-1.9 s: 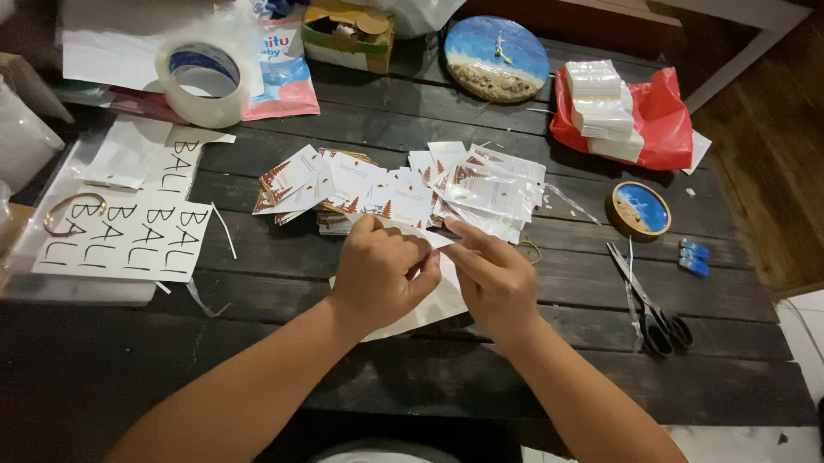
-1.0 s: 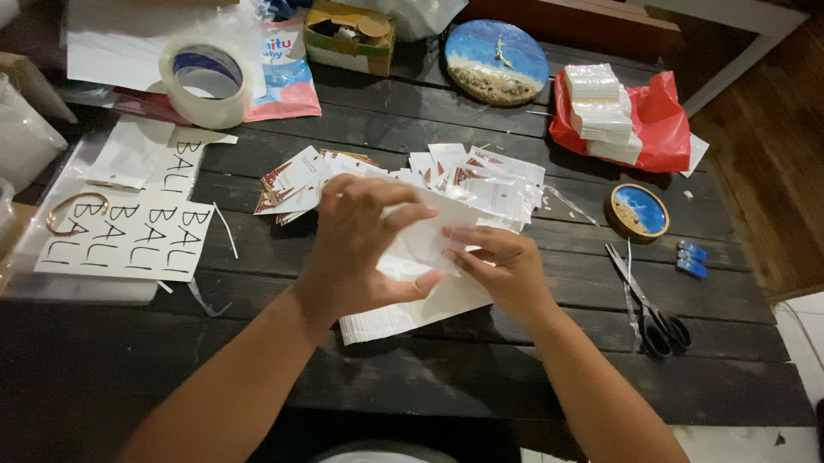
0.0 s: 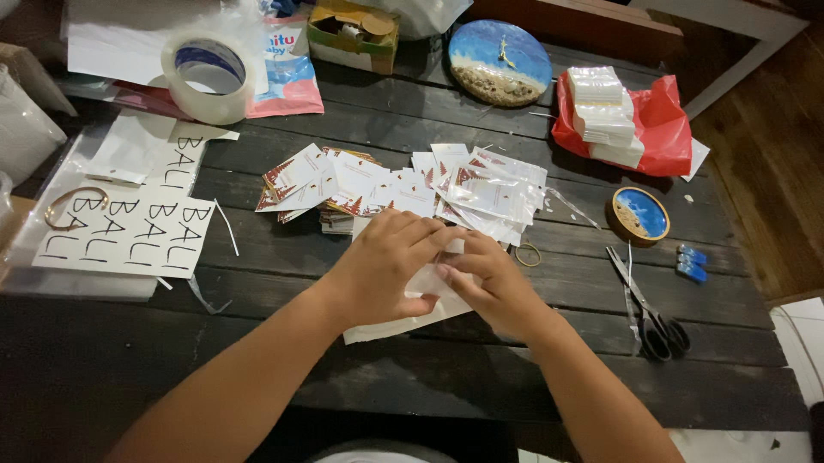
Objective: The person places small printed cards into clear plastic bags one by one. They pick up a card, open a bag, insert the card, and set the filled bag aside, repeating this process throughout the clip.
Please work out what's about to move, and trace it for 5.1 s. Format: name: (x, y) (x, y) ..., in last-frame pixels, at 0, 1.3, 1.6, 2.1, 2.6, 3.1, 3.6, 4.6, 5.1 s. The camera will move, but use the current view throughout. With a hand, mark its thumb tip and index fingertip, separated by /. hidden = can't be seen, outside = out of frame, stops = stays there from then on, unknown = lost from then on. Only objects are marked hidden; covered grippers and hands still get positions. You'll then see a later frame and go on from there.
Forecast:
clear plastic bag with white backing: (427, 268) (421, 249) (382, 210) (372, 215) (393, 235) (395, 247) (404, 258) (403, 235) (405, 246)
printed card with red temple design: hidden hidden (411, 211) (404, 208) (434, 203) (437, 225) (453, 240) (471, 217) (459, 238)
left hand: (436, 299)/(457, 232) (444, 284)/(442, 220) (409, 200)/(396, 182) (377, 170)/(378, 186) (405, 188)/(416, 198) (412, 206)/(428, 212) (433, 256)/(442, 244) (422, 261)/(414, 204) (431, 277)/(429, 215)
right hand: (441, 271)/(427, 272) (458, 252)/(450, 249) (465, 233)/(460, 217) (416, 241)/(410, 213) (445, 189)/(440, 182) (430, 243)/(423, 217) (433, 279)/(434, 253) (480, 232)/(481, 199) (473, 244)/(463, 223)

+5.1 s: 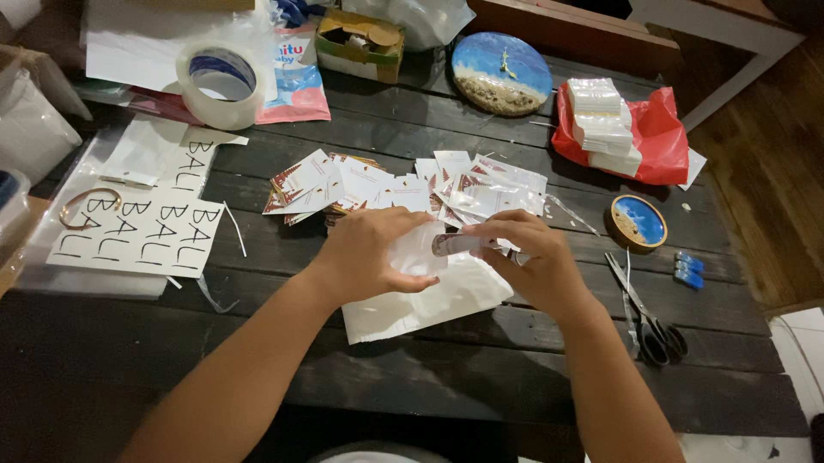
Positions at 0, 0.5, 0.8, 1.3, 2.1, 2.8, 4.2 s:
clear plastic bag with white backing: (412, 251) (411, 256) (412, 255) (409, 246) (409, 252) (421, 264) (438, 269)
printed card with red temple design: (465, 243) (455, 254) (458, 254) (456, 241) (457, 246) (434, 265) (435, 271)
left hand: (437, 281)/(434, 221) (439, 288)/(437, 230) (440, 286)/(438, 227) (440, 278)/(439, 211) (441, 280)/(442, 213) (445, 298)/(445, 233) (452, 304)/(462, 235)
right hand: (477, 249)/(468, 229) (465, 260)/(456, 241) (463, 265)/(456, 237) (460, 280)/(475, 196) (470, 248)/(468, 224) (456, 264)/(450, 249) (447, 276)/(436, 247)

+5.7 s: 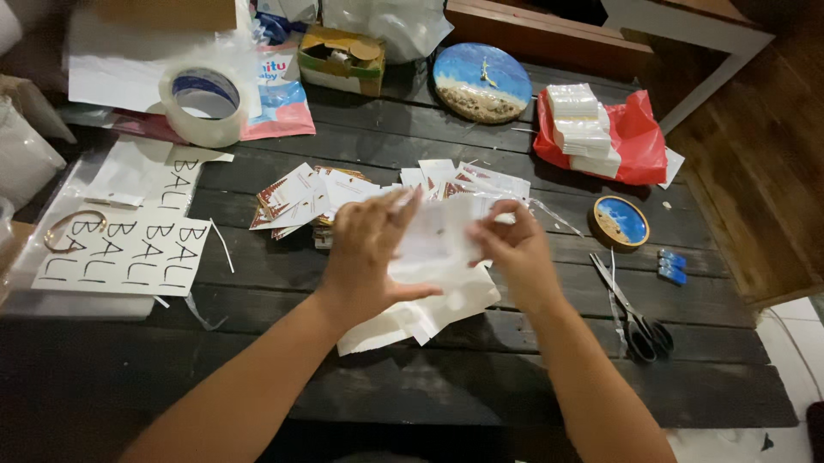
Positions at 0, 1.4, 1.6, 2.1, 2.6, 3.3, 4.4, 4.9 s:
clear plastic bag with white backing: (438, 238) (478, 201) stops
printed card with red temple design: (427, 239) (470, 200) stops
clear plastic bag with white backing: (451, 304) (401, 283) (401, 305) (439, 210) (400, 223) (412, 234) (421, 250) (412, 255)
left hand: (444, 295)/(427, 202) (407, 242)/(403, 238) (421, 281)/(421, 275) (402, 227)/(359, 203) (430, 267)/(419, 261) (425, 264)/(407, 276) (432, 278)/(431, 225) (421, 285)/(429, 211)
right hand: (467, 235)/(475, 217) (438, 258)/(438, 224) (444, 265)/(437, 255) (483, 229)/(484, 221) (429, 264)/(432, 256) (431, 264)/(434, 257) (458, 247)/(437, 236) (436, 265)/(432, 246)

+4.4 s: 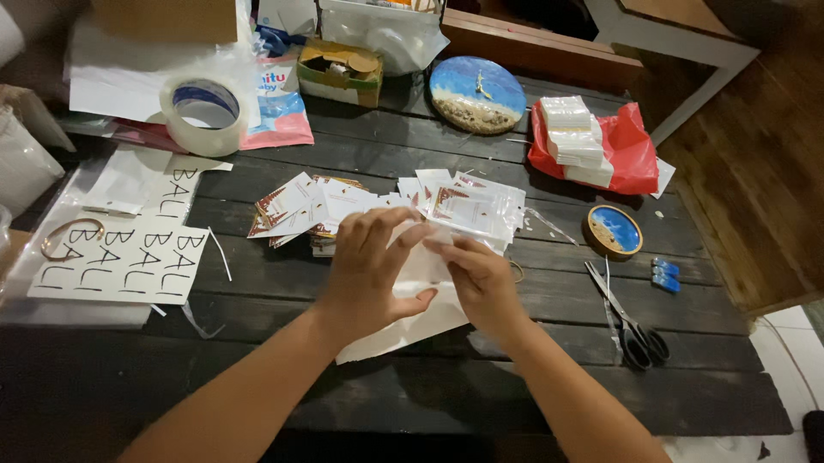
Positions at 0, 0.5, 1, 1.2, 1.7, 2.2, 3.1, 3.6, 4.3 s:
clear plastic bag with white backing: (420, 257) (413, 263) (409, 263) (399, 260) (352, 212) (358, 216) (391, 255) (381, 251) (380, 236)
printed card with red temple design: (393, 218) (393, 218) (393, 218) (393, 218) (393, 218) (384, 232) (429, 246) (433, 234) (436, 234)
left hand: (430, 286)/(429, 234) (419, 293)/(427, 220) (422, 293)/(420, 234) (420, 288)/(409, 231) (378, 232)/(352, 187) (376, 237)/(355, 190) (401, 242)/(417, 231) (402, 231)/(403, 250) (402, 264)/(394, 205)
right hand: (456, 255)/(434, 244) (434, 273)/(429, 255) (418, 279)/(421, 254) (422, 267)/(420, 261) (432, 270)/(430, 249) (403, 261)/(384, 231) (428, 231)/(423, 231) (428, 262)/(421, 241) (445, 248)/(446, 213)

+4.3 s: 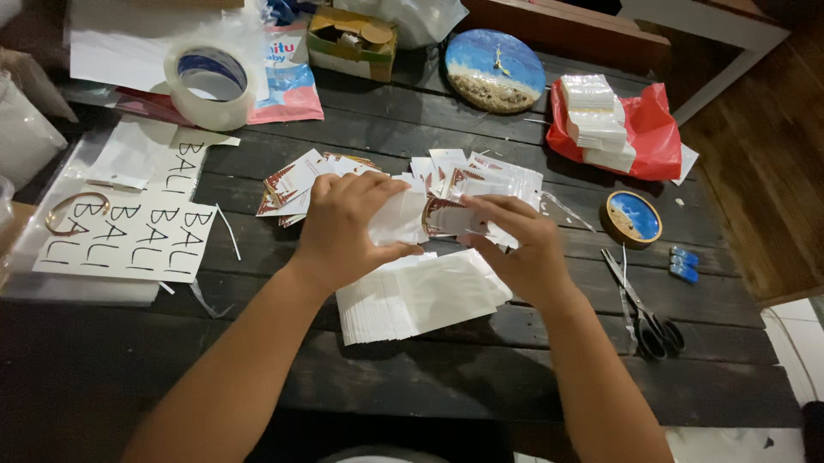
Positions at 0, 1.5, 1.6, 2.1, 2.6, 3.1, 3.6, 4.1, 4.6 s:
clear plastic bag with white backing: (395, 219) (400, 240) (400, 236) (392, 208) (392, 210) (400, 213) (405, 226) (412, 235) (413, 241)
printed card with red temple design: (456, 219) (439, 237) (441, 235) (429, 197) (414, 203) (408, 210) (404, 226) (410, 235) (411, 241)
left hand: (418, 248)/(410, 186) (424, 276)/(423, 214) (425, 274)/(419, 210) (423, 237)/(398, 169) (421, 242)/(399, 168) (426, 246)/(402, 173) (427, 258)/(420, 187) (433, 268)/(431, 200) (439, 265)/(436, 208)
right hand: (464, 233)/(467, 196) (447, 254)/(435, 222) (443, 255)/(439, 206) (465, 230)/(473, 185) (450, 242)/(453, 192) (451, 243)/(447, 200) (437, 248)/(427, 221) (428, 255)/(421, 264) (427, 260)/(423, 266)

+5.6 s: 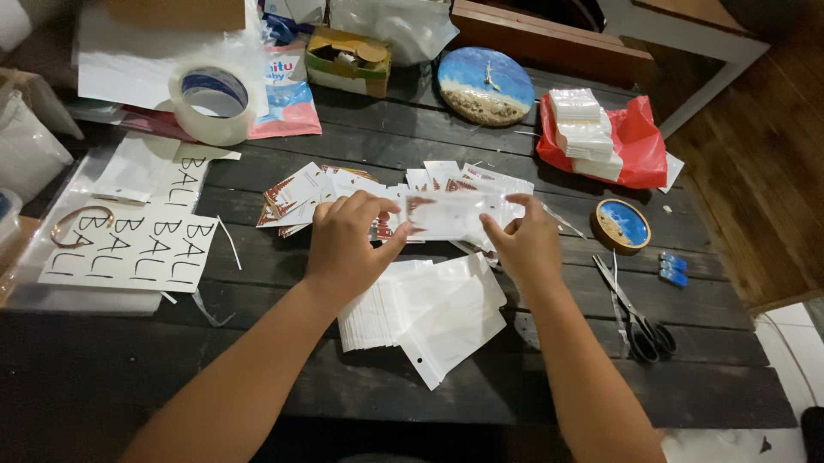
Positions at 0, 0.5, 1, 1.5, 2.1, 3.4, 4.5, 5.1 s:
clear plastic bag with white backing: (453, 331) (458, 330) (440, 243) (416, 245) (440, 199) (395, 223) (418, 248) (399, 220)
left hand: (410, 228)/(398, 213) (398, 220)/(387, 213) (422, 225)/(420, 222) (395, 225)/(402, 222) (425, 238)/(401, 227) (424, 250)/(410, 264) (425, 283)/(431, 210) (421, 249)/(403, 186)
right hand: (486, 215)/(504, 205) (439, 320)/(431, 294) (464, 223)/(469, 223) (456, 237)/(450, 220) (487, 215)/(485, 215) (427, 257)/(434, 249) (448, 251)/(432, 237) (467, 215)/(460, 213)

